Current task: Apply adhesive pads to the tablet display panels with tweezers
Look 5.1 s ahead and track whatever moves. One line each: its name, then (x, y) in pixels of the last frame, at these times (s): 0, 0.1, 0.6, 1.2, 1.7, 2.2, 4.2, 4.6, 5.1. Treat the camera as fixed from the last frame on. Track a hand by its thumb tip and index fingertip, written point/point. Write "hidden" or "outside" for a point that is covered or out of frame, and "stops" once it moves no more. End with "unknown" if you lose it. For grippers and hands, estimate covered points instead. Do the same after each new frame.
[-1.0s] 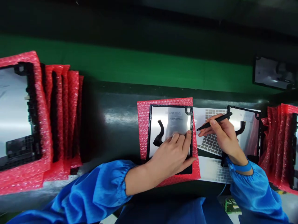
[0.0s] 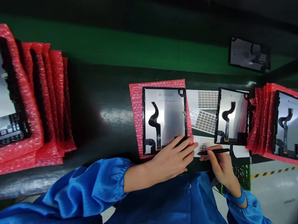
black tweezers: (214, 151) (214, 151) (205, 114) (163, 96) (161, 96) (183, 104) hidden (227, 151) (196, 98)
red bubble wrap sheet: (161, 119) (161, 119) (161, 119) (161, 119) (161, 119) (160, 127) hidden outside outside
red bubble wrap sheet: hidden hidden hidden hidden hidden hidden (223, 172) (195, 173) (157, 113)
left hand: (187, 169)/(193, 152) (187, 168)/(193, 152) (185, 165)/(177, 153) (173, 151)/(169, 121) (170, 153)/(165, 123) (138, 115)/(138, 117) (190, 133)/(192, 119) (204, 192)/(203, 149) (122, 116)/(139, 85)
right hand: (207, 152)/(204, 153) (207, 152)/(204, 153) (201, 112)/(199, 117) (155, 94)/(159, 99) (152, 96)/(156, 100) (179, 101)/(180, 105) (233, 179)/(232, 175) (210, 152)/(205, 150) (183, 108)/(190, 89)

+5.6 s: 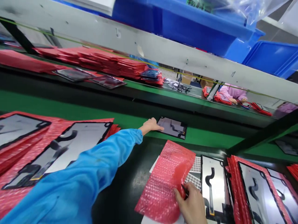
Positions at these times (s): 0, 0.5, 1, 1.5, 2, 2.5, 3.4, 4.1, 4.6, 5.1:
black tweezers: (185, 189) (176, 203) (182, 194) (197, 185) (195, 185) (186, 174) stops
tablet display panel: (172, 128) (167, 127) (163, 117) (160, 143) (155, 186) stops
red bubble wrap sheet: (167, 182) (159, 188) (157, 181) stops
left hand: (163, 126)/(159, 124) (159, 122)/(155, 120) (154, 109)/(150, 107) unknown
right hand: (177, 189)/(181, 194) (171, 199)/(179, 186) (175, 202)/(183, 190) (194, 181)/(191, 186) (188, 183)/(188, 186) (183, 172)/(181, 179) (180, 173)/(179, 179) (179, 175)/(178, 180) stops

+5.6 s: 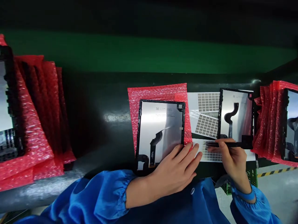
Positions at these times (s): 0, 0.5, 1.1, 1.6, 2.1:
black tweezers: (223, 144) (224, 139) (188, 117) (175, 115) (175, 116)
left hand: (195, 170)/(199, 151) (195, 171)/(199, 151) (176, 167)/(167, 134) (173, 165)/(168, 132) (168, 167)/(166, 135)
right hand: (218, 143)/(215, 142) (216, 139)/(213, 139) (163, 112)/(168, 118) (148, 112)/(154, 116) (147, 113)/(153, 117)

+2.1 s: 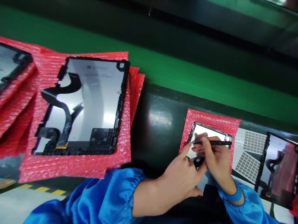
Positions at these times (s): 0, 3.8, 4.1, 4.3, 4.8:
black tweezers: (212, 143) (235, 145) stops
left hand: (199, 196)/(202, 160) (205, 214)/(207, 205) outside/(215, 215) outside outside

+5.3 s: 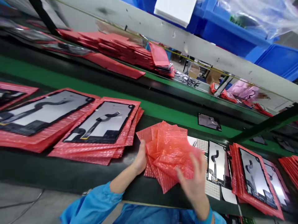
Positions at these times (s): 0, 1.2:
left hand: (149, 138)/(160, 139) (146, 129)/(162, 135)
right hand: (180, 166)/(190, 152) (183, 188)/(176, 180)

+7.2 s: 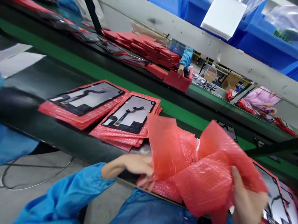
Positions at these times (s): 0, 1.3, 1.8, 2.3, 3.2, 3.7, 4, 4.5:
black tweezers: hidden hidden hidden hidden (208, 150) (204, 155) (205, 155) (224, 150)
bunch of red bubble wrap sheets: (198, 168) (178, 168) (173, 171) (182, 161) (173, 160) stops
tablet display panel: (228, 131) (228, 131) (228, 131) (228, 131) (228, 131) (204, 119) (205, 115) (191, 155)
left hand: (151, 178)/(144, 178) (168, 155)/(171, 149) (166, 160)/(168, 151) unknown
right hand: (231, 165)/(234, 164) (179, 192)/(177, 177) (176, 194)/(188, 164) (209, 180)/(204, 176) (197, 157)/(201, 148) (204, 152)/(208, 146) (206, 151)/(206, 145) (220, 148)/(216, 144)

